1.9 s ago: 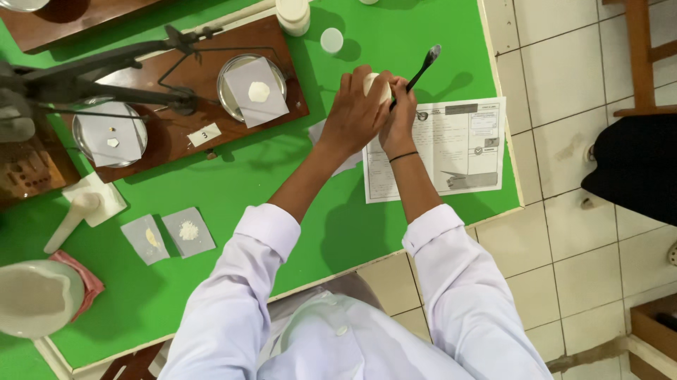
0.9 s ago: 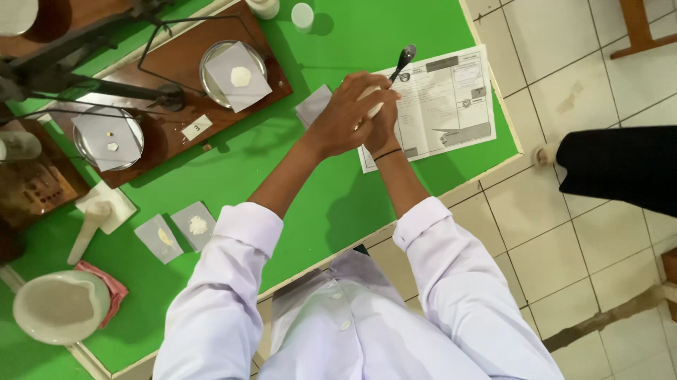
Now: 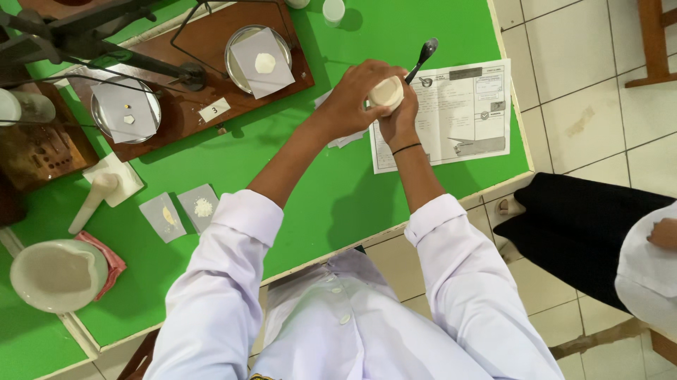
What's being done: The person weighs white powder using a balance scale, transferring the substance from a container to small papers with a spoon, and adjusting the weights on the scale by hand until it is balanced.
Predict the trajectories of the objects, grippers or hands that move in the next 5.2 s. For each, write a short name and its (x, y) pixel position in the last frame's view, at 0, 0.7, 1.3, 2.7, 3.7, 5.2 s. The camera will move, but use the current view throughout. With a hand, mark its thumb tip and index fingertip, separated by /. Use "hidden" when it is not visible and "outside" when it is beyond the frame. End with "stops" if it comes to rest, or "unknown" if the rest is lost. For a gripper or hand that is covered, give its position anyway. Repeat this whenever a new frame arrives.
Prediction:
white plastic bottle: (386, 95) (369, 28) (357, 26) stops
black spoon: (419, 63) (369, 117) (346, 125) stops
left hand: (389, 111)/(403, 74) (356, 39)/(376, 16) (237, 141)/(232, 118) (149, 188)/(113, 160) (204, 278)/(198, 264) (204, 278)/(200, 265)
right hand: (397, 75)/(386, 76) (373, 130)/(371, 127) (350, 141)/(356, 124) (251, 147)/(250, 127) (230, 127)/(236, 135) (237, 120)/(229, 133)

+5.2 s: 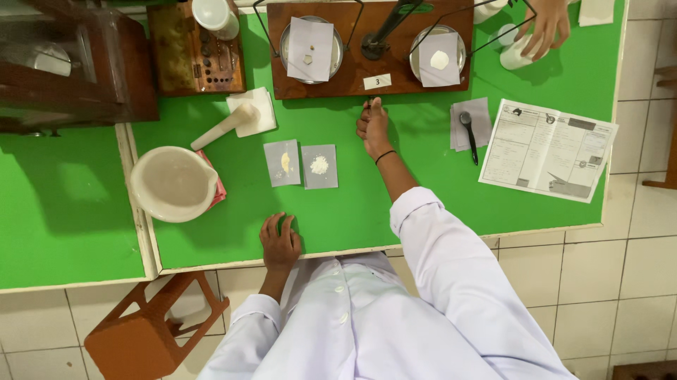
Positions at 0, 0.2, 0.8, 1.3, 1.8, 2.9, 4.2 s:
black spoon: (470, 135) (470, 135) (470, 135) (470, 133) (486, 144) (456, 124) (457, 72)
square weighing paper: hidden hidden hidden (470, 122) (472, 123) (422, 149) (415, 82)
left hand: (289, 231)/(292, 216) (288, 232)/(292, 217) (287, 233)/(290, 218) (292, 229)/(299, 215) (469, 124)/(469, 102) (427, 143)/(423, 139) (409, 71)/(405, 65)
right hand: (378, 96)/(364, 105) (377, 100)/(364, 106) (361, 100)/(366, 105) (467, 148)/(475, 145) (477, 160)/(481, 159) (453, 139)/(441, 135) (460, 89)/(456, 75)

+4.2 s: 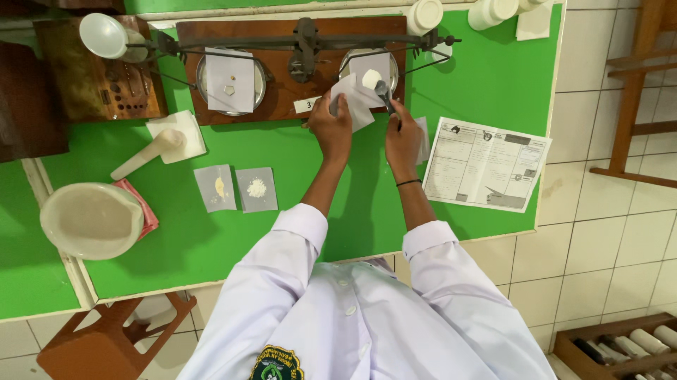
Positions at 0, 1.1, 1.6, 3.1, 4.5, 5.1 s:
black spoon: (387, 100) (392, 97) (369, 152) (371, 161) (360, 167) (360, 167)
square weighing paper: (352, 102) (353, 107) (351, 135) (343, 156) (351, 140) (351, 140)
left hand: (340, 98)/(336, 91) (340, 98)/(334, 96) (338, 130)/(340, 126) (328, 153)/(328, 148) (240, 140)/(220, 111) (239, 140)/(224, 108)
right hand: (391, 118)/(386, 103) (401, 113)/(395, 97) (384, 167)/(375, 151) (361, 171)/(361, 171) (373, 170)/(377, 156) (376, 134)/(379, 104)

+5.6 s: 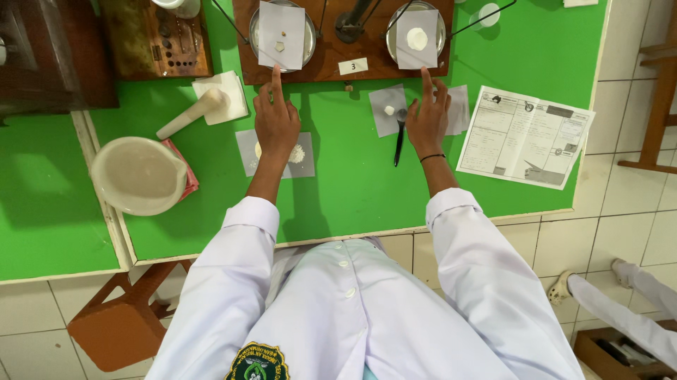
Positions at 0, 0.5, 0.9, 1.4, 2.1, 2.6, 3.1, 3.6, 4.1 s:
left hand: (284, 104)/(274, 67) (276, 166)/(270, 138) (244, 206)/(241, 193) (244, 206)/(240, 193) (246, 207)/(241, 194) (244, 202)/(240, 188) (262, 85)/(263, 78) (267, 165)/(269, 160) (205, 106)/(210, 100)
right hand: (419, 102)/(426, 68) (351, 97)/(359, 96) (335, 90)/(352, 96) (341, 88)/(346, 98) (354, 85)/(341, 93) (352, 86)/(338, 92) (353, 87)/(340, 93) (352, 88)/(343, 93) (346, 90)/(346, 99)

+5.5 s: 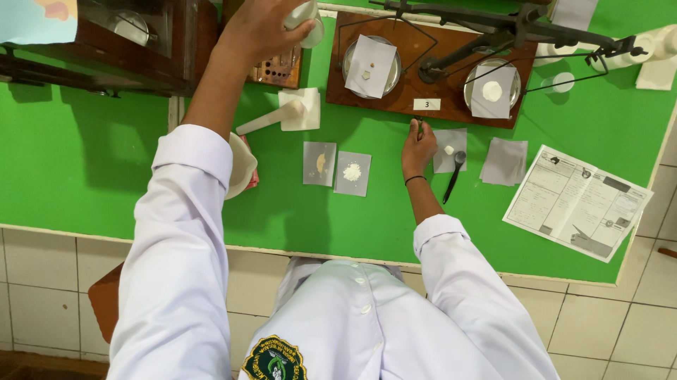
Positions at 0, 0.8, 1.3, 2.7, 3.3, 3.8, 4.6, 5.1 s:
black spoon: (454, 175) (454, 175) (454, 175) (482, 165) (517, 109) (511, 107) (508, 109) (474, 168)
clear jar with white lid: (305, 23) (308, 19) outside hidden hidden hidden hidden hidden
left hand: (307, 24)/outside (303, 18)/outside outside (479, 112)/(468, 116) (479, 106)/(468, 104) (478, 108)/(470, 105) (479, 107)/(469, 105) (436, 123)/(439, 125)
right hand: (415, 118)/(413, 134) (415, 118)/(412, 133) (432, 176)/(434, 170) (475, 180)/(476, 183) (514, 127)/(514, 121) (509, 126)/(508, 121) (509, 127)/(506, 121) (476, 180)/(475, 174)

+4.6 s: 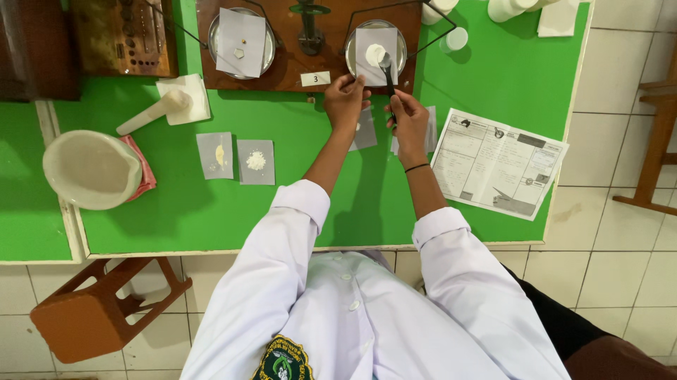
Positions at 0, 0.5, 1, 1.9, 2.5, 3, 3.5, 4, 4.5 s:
black spoon: (388, 77) (373, 143) (373, 150) (359, 153) stops
left hand: (361, 78)/(355, 77) (315, 100)/(320, 103) (255, 123)/(252, 113) (242, 109)/(231, 73) stops
right hand: (394, 97)/(392, 91) (377, 156)/(377, 149) (376, 162)/(377, 155) (374, 143)/(376, 128) (380, 116)/(384, 83) stops

